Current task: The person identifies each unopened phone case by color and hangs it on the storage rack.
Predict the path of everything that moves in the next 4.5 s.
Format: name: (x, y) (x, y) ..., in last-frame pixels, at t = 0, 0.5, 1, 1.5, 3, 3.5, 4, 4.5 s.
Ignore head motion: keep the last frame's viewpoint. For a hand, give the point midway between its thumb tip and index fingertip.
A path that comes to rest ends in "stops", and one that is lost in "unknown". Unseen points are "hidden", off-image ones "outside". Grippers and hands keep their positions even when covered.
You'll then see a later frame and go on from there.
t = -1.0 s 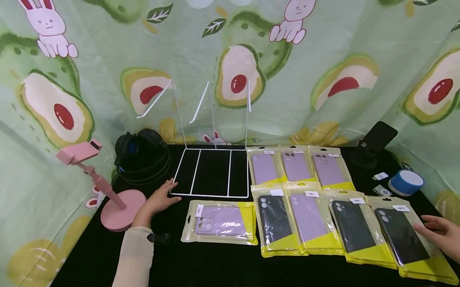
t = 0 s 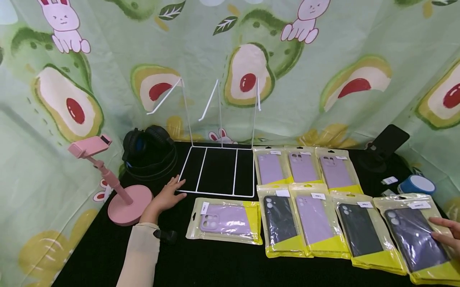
black phone case in yellow pouch: (420, 239) (387, 205) (290, 186) (225, 165) (224, 117) (224, 111) stops
right hand: (423, 218) (393, 190) (299, 174) (238, 154) (233, 116) (248, 133) (291, 177) (342, 193)

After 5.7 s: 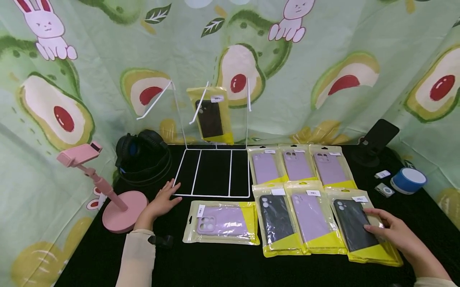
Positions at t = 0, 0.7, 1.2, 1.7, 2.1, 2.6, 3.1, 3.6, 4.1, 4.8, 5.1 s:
black phone case in yellow pouch: (358, 226) (352, 208) (346, 191) (267, 187) (221, 172) (213, 156) (213, 127) (214, 123) (210, 116) stops

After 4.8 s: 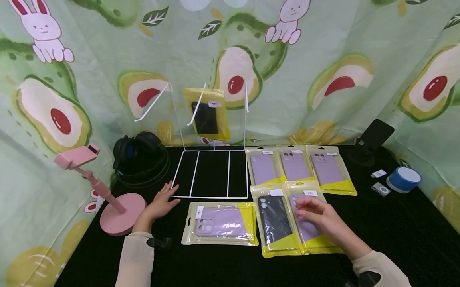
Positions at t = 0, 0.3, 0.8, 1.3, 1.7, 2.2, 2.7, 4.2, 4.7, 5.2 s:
purple phone case in yellow pouch: (308, 219) (308, 219) (310, 215) (317, 215) (314, 195) (290, 157) (265, 149) (247, 113) stops
right hand: (296, 204) (317, 199) (317, 207) (325, 207) (326, 187) (310, 154) (286, 144) (270, 125) (280, 156) (296, 194)

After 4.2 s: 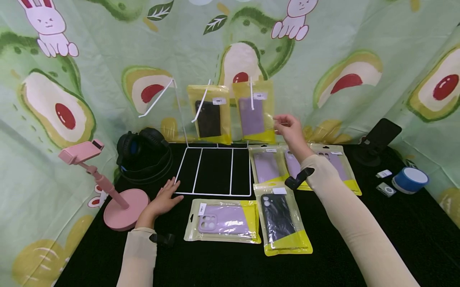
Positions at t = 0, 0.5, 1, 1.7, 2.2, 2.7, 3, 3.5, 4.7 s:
black phone case in yellow pouch: (279, 218) (279, 218) (279, 218) (279, 218) (285, 214) (288, 205) (283, 195) (231, 170) (212, 127)
right hand: (274, 123) (284, 155) (300, 193) (289, 214) (297, 208) (301, 200) (296, 192) (252, 168) (232, 134)

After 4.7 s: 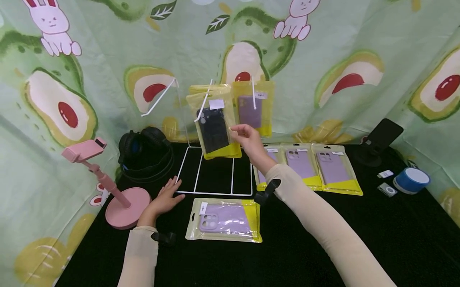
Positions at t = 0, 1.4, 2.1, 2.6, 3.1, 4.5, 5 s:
purple phone case in yellow pouch: (224, 219) (224, 219) (225, 221) (232, 219) (246, 196) (267, 136) (259, 117)
right hand: (233, 133) (245, 202) (232, 209) (240, 204) (261, 187) (283, 135) (272, 121)

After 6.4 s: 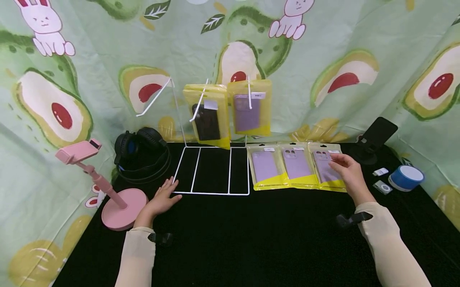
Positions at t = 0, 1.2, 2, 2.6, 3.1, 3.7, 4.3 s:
purple phone case in yellow pouch: (329, 167) (330, 168) (319, 145) (268, 145) (262, 141) (255, 119) (249, 112)
right hand: (327, 158) (340, 169) (334, 148) (289, 148) (279, 145) (268, 127) (285, 148)

